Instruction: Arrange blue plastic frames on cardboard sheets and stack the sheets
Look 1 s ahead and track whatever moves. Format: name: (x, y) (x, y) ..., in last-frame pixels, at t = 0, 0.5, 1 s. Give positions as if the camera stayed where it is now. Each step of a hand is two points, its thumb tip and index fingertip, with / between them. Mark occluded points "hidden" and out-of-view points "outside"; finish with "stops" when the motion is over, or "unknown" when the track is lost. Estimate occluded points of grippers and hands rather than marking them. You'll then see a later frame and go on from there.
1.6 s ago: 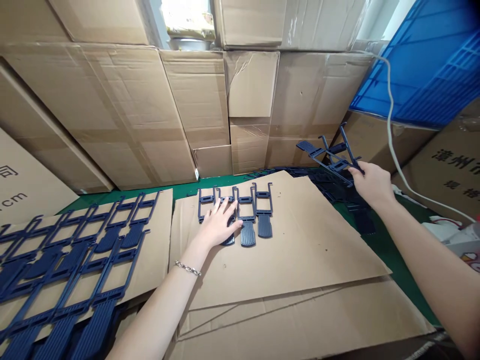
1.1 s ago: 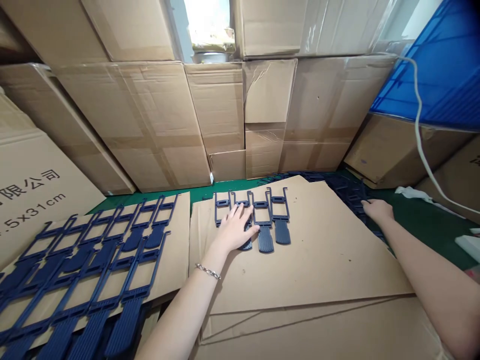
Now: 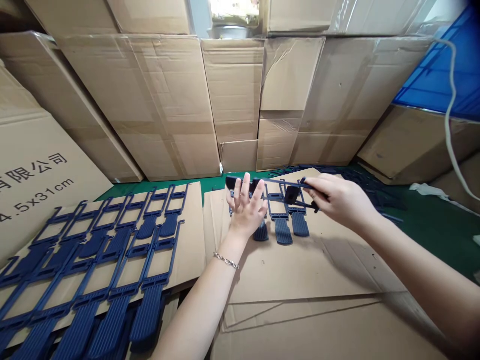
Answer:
blue plastic frame: (301, 197) (340, 225) (318, 220)
blue plastic frame: (263, 192) (267, 203) (263, 207)
left hand: (263, 201)/(260, 182) (260, 199)/(252, 191) (254, 202)/(253, 194)
right hand: (309, 189)/(303, 185) (321, 187)/(325, 195) (336, 190)/(335, 193)

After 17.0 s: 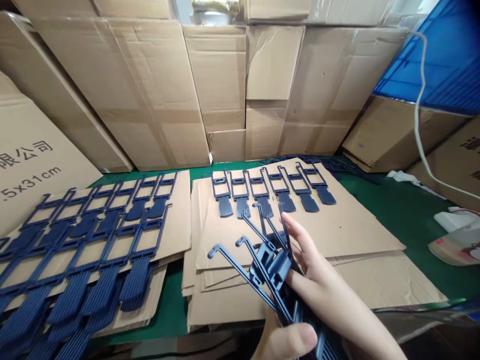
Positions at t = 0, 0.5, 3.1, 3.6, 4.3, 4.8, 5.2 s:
bunch of blue plastic frames: (281, 280) (245, 288) hidden hidden (168, 328) (215, 308) (214, 317)
blue plastic frame: hidden hidden hidden hidden (176, 315) (217, 283) (264, 239)
right hand: (285, 267)/(286, 218) (279, 343)/(265, 269) (224, 272)/(221, 251) (218, 272)/(222, 250) (229, 258)/(218, 244) (243, 317)/(230, 269) (277, 260)/(277, 240)

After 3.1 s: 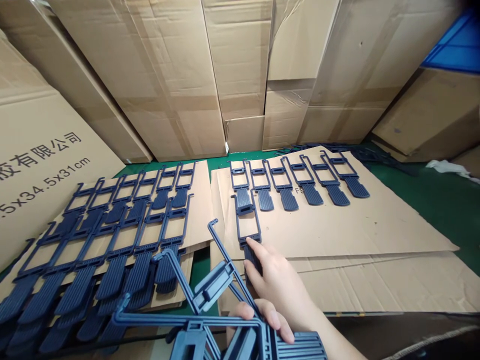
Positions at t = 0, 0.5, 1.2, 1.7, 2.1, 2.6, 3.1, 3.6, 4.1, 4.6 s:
bunch of blue plastic frames: hidden hidden (209, 313) (250, 296) (251, 305) (242, 309) (230, 314) (244, 316) (250, 288) (240, 277)
blue plastic frame: hidden hidden (216, 300) (250, 271) (292, 229) (293, 241) (282, 236) stops
blue plastic frame: hidden hidden hidden hidden hidden hidden hidden hidden (277, 316) (338, 293)
right hand: (252, 260)/(245, 239) (245, 259)/(246, 238) (257, 247)/(243, 233) (279, 306)/(262, 258) (307, 251)/(304, 230) (308, 267)/(305, 245) (287, 263)/(293, 246) (294, 260)/(294, 245) outside/(282, 289) (388, 329)/(329, 289)

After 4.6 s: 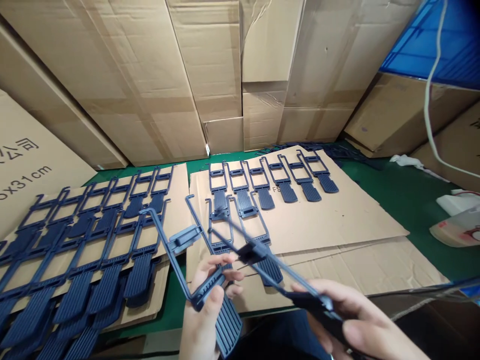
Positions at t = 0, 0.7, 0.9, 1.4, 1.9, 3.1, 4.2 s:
bunch of blue plastic frames: (206, 285) (197, 278) (196, 260) (213, 263) (218, 263) (245, 265) (242, 271)
blue plastic frame: (300, 290) (297, 242) (293, 239) (292, 241) (287, 240) (285, 238) (281, 237)
left hand: (221, 281)/(218, 260) (203, 268)/(197, 259) (201, 254)/(196, 245) (220, 255)/(215, 248) (223, 256)/(221, 248) (254, 257)/(251, 250) (218, 256)/(245, 244)
right hand: (338, 319)/(294, 286) (312, 252)/(297, 239) (305, 251)/(294, 240) (299, 254)/(306, 231) (290, 253)/(297, 230) (283, 246)/(288, 219) (286, 245)/(285, 230)

